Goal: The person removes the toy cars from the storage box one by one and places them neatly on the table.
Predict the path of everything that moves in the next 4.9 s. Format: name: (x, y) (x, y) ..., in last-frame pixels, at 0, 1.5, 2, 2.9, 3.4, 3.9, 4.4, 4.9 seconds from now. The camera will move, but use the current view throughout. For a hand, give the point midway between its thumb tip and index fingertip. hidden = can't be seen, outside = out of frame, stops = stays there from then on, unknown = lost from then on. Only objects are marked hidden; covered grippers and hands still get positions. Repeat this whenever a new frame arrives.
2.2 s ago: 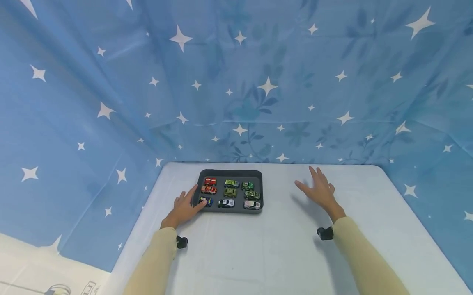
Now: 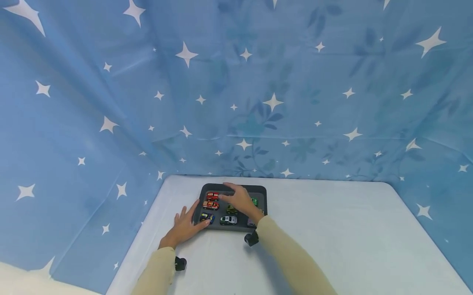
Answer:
red toy van: (212, 197) (212, 195) (213, 196) (217, 195) (227, 191) (244, 187) (263, 185) (274, 185)
right hand: (224, 190) (215, 194) (216, 196) (220, 196) (228, 191) (246, 187) (266, 185) (278, 186)

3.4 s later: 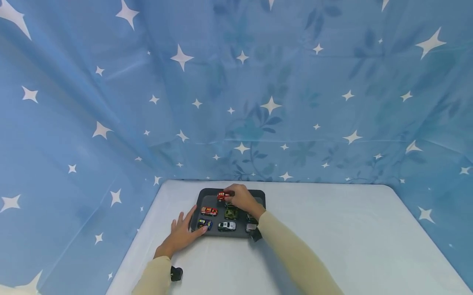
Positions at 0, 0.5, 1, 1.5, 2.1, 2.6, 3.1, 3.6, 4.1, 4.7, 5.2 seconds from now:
red toy van: (225, 196) (242, 192) (262, 190) (273, 190) (279, 199) (278, 204) stops
right hand: (226, 196) (244, 192) (265, 189) (277, 190) (285, 199) (284, 203) (283, 205) (281, 197) (281, 195) (274, 188) (260, 184)

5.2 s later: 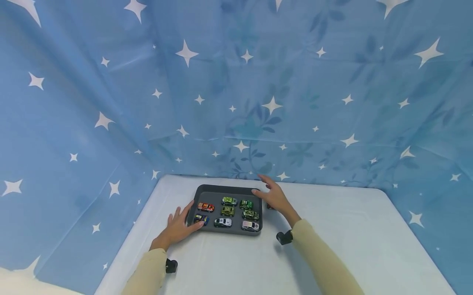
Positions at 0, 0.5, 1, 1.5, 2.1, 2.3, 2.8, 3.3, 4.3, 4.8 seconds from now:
right hand: (259, 182) (245, 182) (233, 183) (217, 189) (210, 198) (208, 199) (208, 202) stops

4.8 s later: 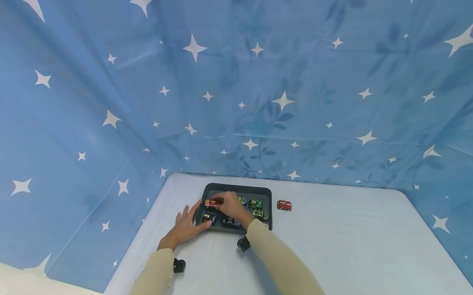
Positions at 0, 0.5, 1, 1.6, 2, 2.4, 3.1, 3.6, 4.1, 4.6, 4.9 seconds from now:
orange-red toy car: (213, 202) (220, 199) (228, 199) (247, 198) (259, 201) (272, 205) (286, 214) (289, 218) stops
right hand: (216, 203) (224, 199) (232, 200) (252, 199) (263, 202) (276, 207) (291, 215) (295, 219) stops

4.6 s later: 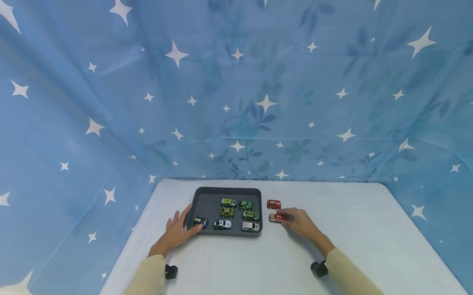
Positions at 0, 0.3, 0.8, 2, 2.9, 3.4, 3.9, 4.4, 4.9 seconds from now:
right hand: (283, 219) (282, 217) (279, 206) (253, 197) (227, 198) (213, 202) (202, 209) (198, 214) (200, 220)

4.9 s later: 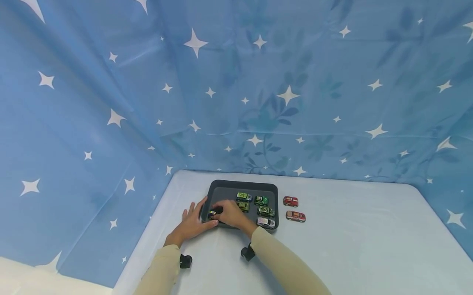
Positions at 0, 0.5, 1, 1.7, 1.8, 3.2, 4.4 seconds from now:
black and blue toy car: (215, 214) (214, 214) (215, 214) (216, 213) (217, 212) (242, 207) (286, 214)
right hand: (215, 214) (215, 215) (216, 215) (217, 215) (217, 214) (243, 208) (288, 216)

